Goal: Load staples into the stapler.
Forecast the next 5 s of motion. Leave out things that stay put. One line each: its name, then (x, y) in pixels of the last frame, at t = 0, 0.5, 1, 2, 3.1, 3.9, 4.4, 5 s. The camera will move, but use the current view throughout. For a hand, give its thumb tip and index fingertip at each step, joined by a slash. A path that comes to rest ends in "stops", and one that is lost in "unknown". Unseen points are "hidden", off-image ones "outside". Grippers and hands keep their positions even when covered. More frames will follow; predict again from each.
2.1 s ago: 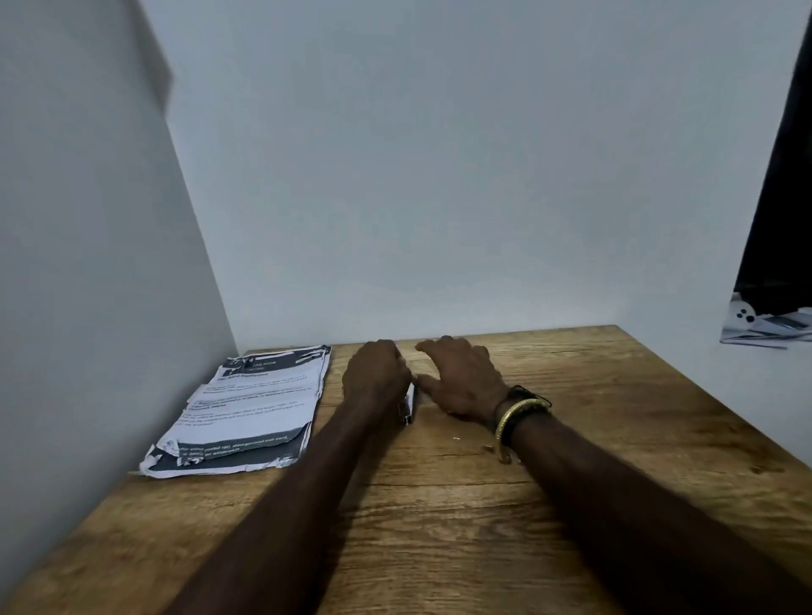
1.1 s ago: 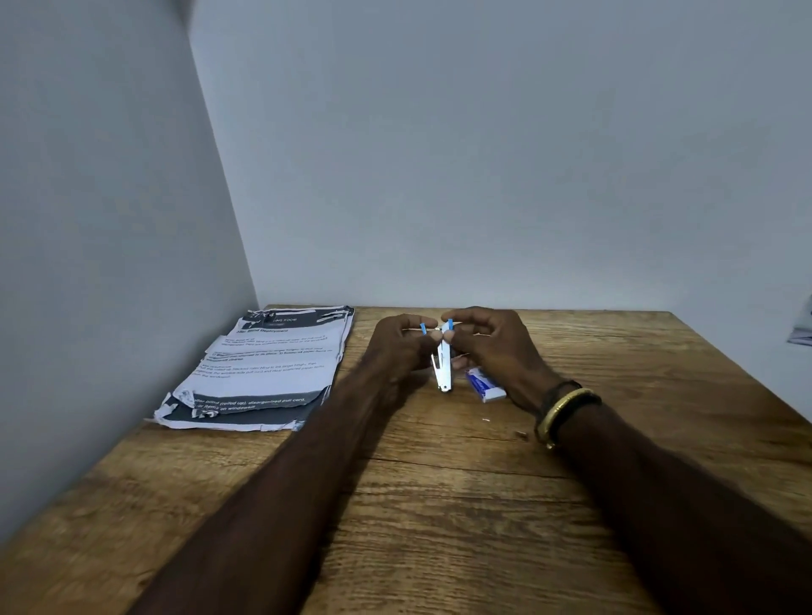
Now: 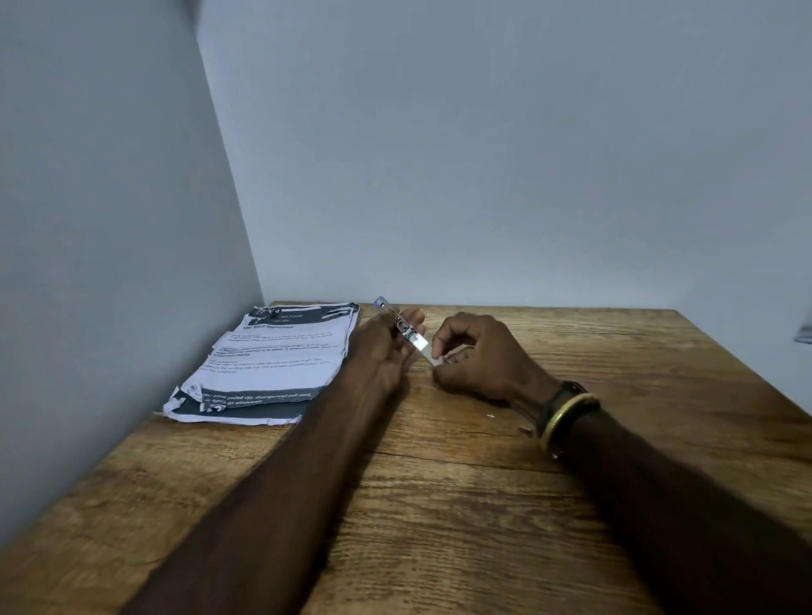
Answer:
silver stapler with blue tips: (416, 340) (429, 359) (440, 367) (447, 371) (465, 344) (462, 341) (458, 341) (455, 343)
left hand: (396, 319)/(404, 312) (444, 320)/(460, 325) (467, 328)/(478, 349) (460, 337)/(479, 343) (463, 349)/(456, 343) (466, 345)/(460, 345) (466, 346)/(466, 344) (461, 352)/(456, 347)
right hand: (435, 376)/(439, 357) (474, 307)/(474, 311) (473, 323)/(476, 325) (487, 324)/(488, 327) (508, 332)/(492, 325) (505, 334)/(485, 329) (483, 334)/(474, 337) (480, 327)/(477, 331)

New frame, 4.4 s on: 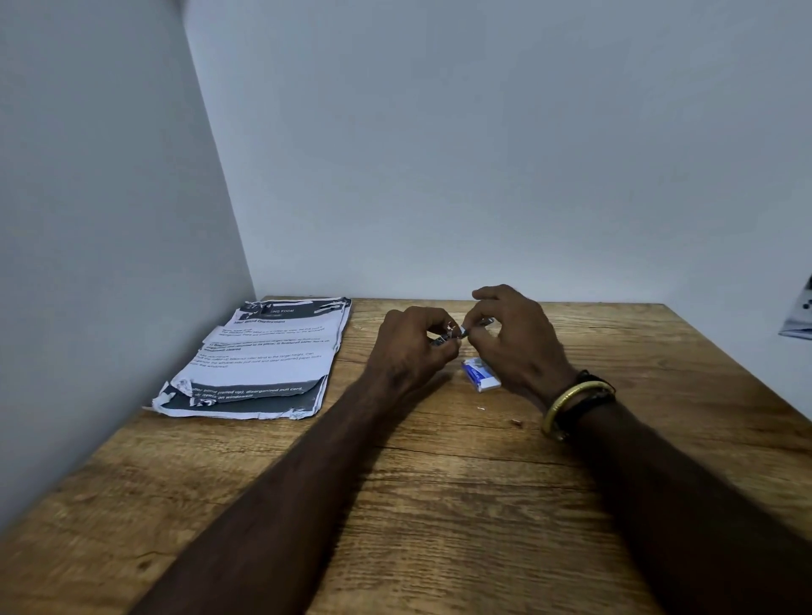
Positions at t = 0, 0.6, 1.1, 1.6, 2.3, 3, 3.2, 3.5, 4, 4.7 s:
silver stapler with blue tips: (449, 335) (447, 337) (443, 351) (448, 350) (424, 366) stops
small blue and white staple box: (478, 374) (478, 374) (482, 379) (485, 384) (456, 319) (431, 314) (431, 314) (432, 315) (436, 324) (422, 317)
left hand: (457, 340)/(457, 338) (452, 346)/(447, 341) (445, 362)/(435, 354) (449, 364)/(436, 347) (447, 304)/(434, 313) (429, 312)/(419, 315) (427, 313)/(416, 316) (429, 314)/(422, 314) (434, 319)/(420, 313) (416, 314)/(405, 316)
right hand: (474, 328)/(466, 331) (472, 322)/(469, 325) (452, 373)/(455, 371) (458, 371)/(473, 362) (449, 328)/(444, 308) (449, 331)/(456, 319) (455, 317)/(460, 323) (463, 317)/(455, 312) (460, 324)/(457, 323) (471, 356)/(472, 366)

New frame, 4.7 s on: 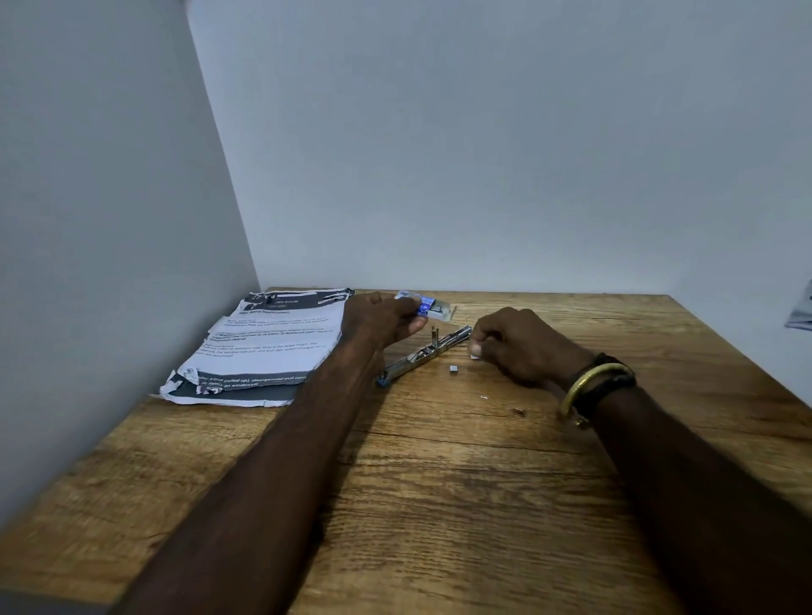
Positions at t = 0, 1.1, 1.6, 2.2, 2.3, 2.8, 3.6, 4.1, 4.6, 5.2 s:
silver stapler with blue tips: (425, 355) (425, 355) (425, 355) (425, 355) (425, 355) (425, 355) (449, 340) (448, 332) stops
small blue and white staple box: (426, 306) (435, 311) (439, 313) (439, 309) (442, 309) (453, 311) (494, 355) stops
silver strip of staples: (475, 355) (466, 362) (466, 362) (466, 362) (466, 362) (466, 362) (465, 363) (466, 328) stops
left hand: (420, 303)/(409, 305) (430, 308)/(415, 310) (436, 308)/(422, 312) (439, 305)/(432, 302) (443, 306)/(439, 303) (446, 306)/(447, 306) (451, 349)/(434, 348) (448, 333)/(442, 322) (456, 328)/(450, 317) (458, 331)/(452, 318)
right hand: (475, 345)/(476, 355) (466, 297)/(467, 299) (472, 302)/(463, 303) (465, 317)/(461, 314) (464, 316)/(465, 309) (463, 325)/(471, 315) (468, 363)/(470, 355) (469, 327)/(470, 323) stops

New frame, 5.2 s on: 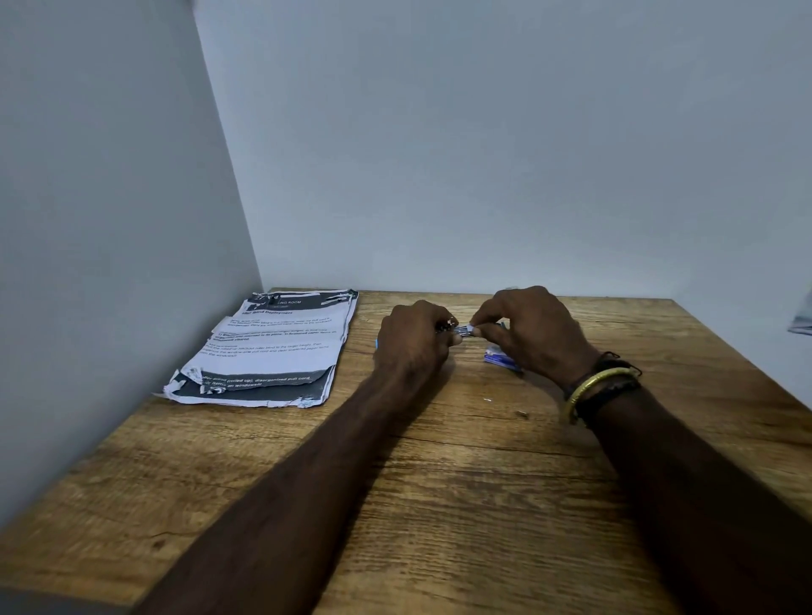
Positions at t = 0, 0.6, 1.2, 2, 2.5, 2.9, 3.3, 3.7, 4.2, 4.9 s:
silver stapler with blue tips: (457, 331) (457, 329) (457, 323) (462, 321) (464, 322) (469, 322) (464, 323) (446, 354) (448, 324) (475, 318)
left hand: (461, 333)/(456, 320) (457, 330)/(454, 319) (454, 326)/(448, 315) (458, 324)/(455, 315) (456, 314)/(464, 300) (450, 321)/(467, 312) (452, 321)/(461, 307) (451, 336)/(459, 326) (448, 337)/(445, 321) (469, 344)/(474, 325)
right hand: (473, 323)/(472, 322) (473, 336)/(461, 326) (487, 323)/(479, 316) (489, 323)/(487, 317) (489, 317)/(486, 318) (488, 320)/(486, 319) (491, 319)/(489, 301) (485, 320)/(474, 309) (448, 347)/(450, 325) (472, 304)/(471, 296)

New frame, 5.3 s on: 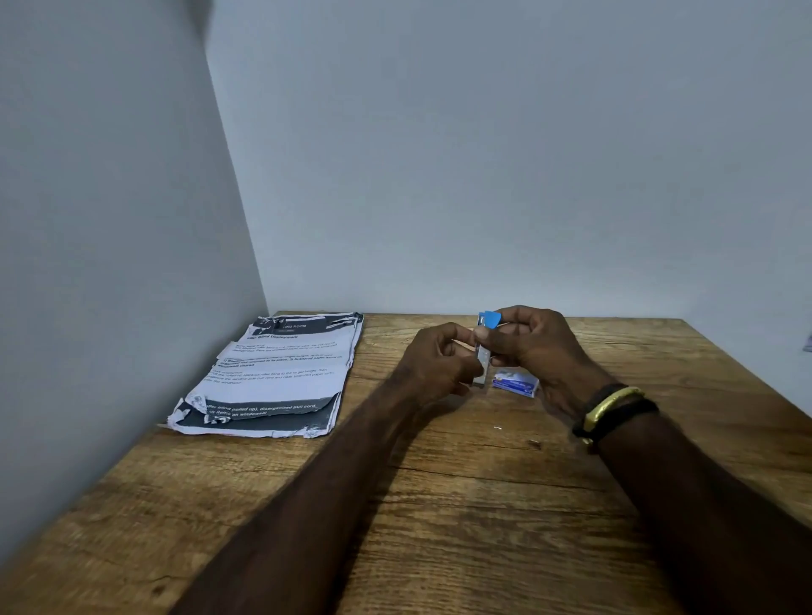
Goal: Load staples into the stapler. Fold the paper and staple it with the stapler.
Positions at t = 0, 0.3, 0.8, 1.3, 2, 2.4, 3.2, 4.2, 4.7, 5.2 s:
silver stapler with blue tips: (485, 346) (483, 344) (469, 378) (474, 370) (491, 397) stops
printed paper sheet with dark bands: (277, 366) (277, 366) (277, 366) (277, 366) (277, 366) (263, 365) (259, 313) (479, 362) (472, 295) (472, 338)
left hand: (475, 369)/(483, 348) (472, 373)/(470, 341) (440, 358)/(454, 349) (458, 363)/(466, 357) (311, 318)/(317, 333) (284, 358)/(293, 342) (241, 316)/(246, 294) (418, 324)/(409, 323) (393, 275)/(394, 286) (422, 347)/(426, 321)
right hand: (475, 333)/(483, 323) (468, 333)/(478, 317) (449, 397)/(470, 365) (450, 378)/(468, 351) (349, 338)/(346, 341) (332, 352)/(354, 336) (344, 310)/(354, 309) (515, 311)/(519, 316) (526, 282)/(531, 286) (515, 318)/(513, 342)

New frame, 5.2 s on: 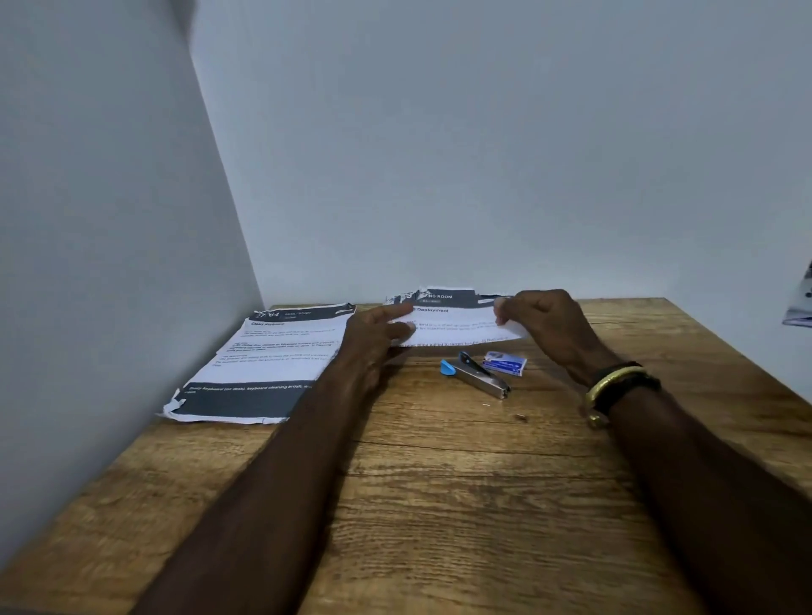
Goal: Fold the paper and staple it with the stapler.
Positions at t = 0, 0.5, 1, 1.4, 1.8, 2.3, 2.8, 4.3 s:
silver stapler with blue tips: (476, 377) (466, 373) (473, 335) (474, 320) (462, 296) (467, 293) (457, 295) (473, 277)
printed paper sheet with dark bands: (454, 318) (439, 322) (427, 326) (438, 340) (444, 355) (447, 357) (452, 362) (454, 356)
left hand: (413, 334)/(416, 309) (402, 320)/(399, 307) (401, 331)/(387, 303) (417, 346)/(407, 311) (424, 334)/(414, 325) (427, 335)/(417, 323) (424, 333)/(423, 322) (418, 324)/(407, 313)
right hand: (500, 302)/(500, 325) (470, 385)/(487, 369) (475, 348)/(486, 342) (468, 335)/(474, 324) (455, 294)/(462, 292) (451, 302)/(468, 283) (450, 316)/(453, 290) (457, 289)/(464, 271)

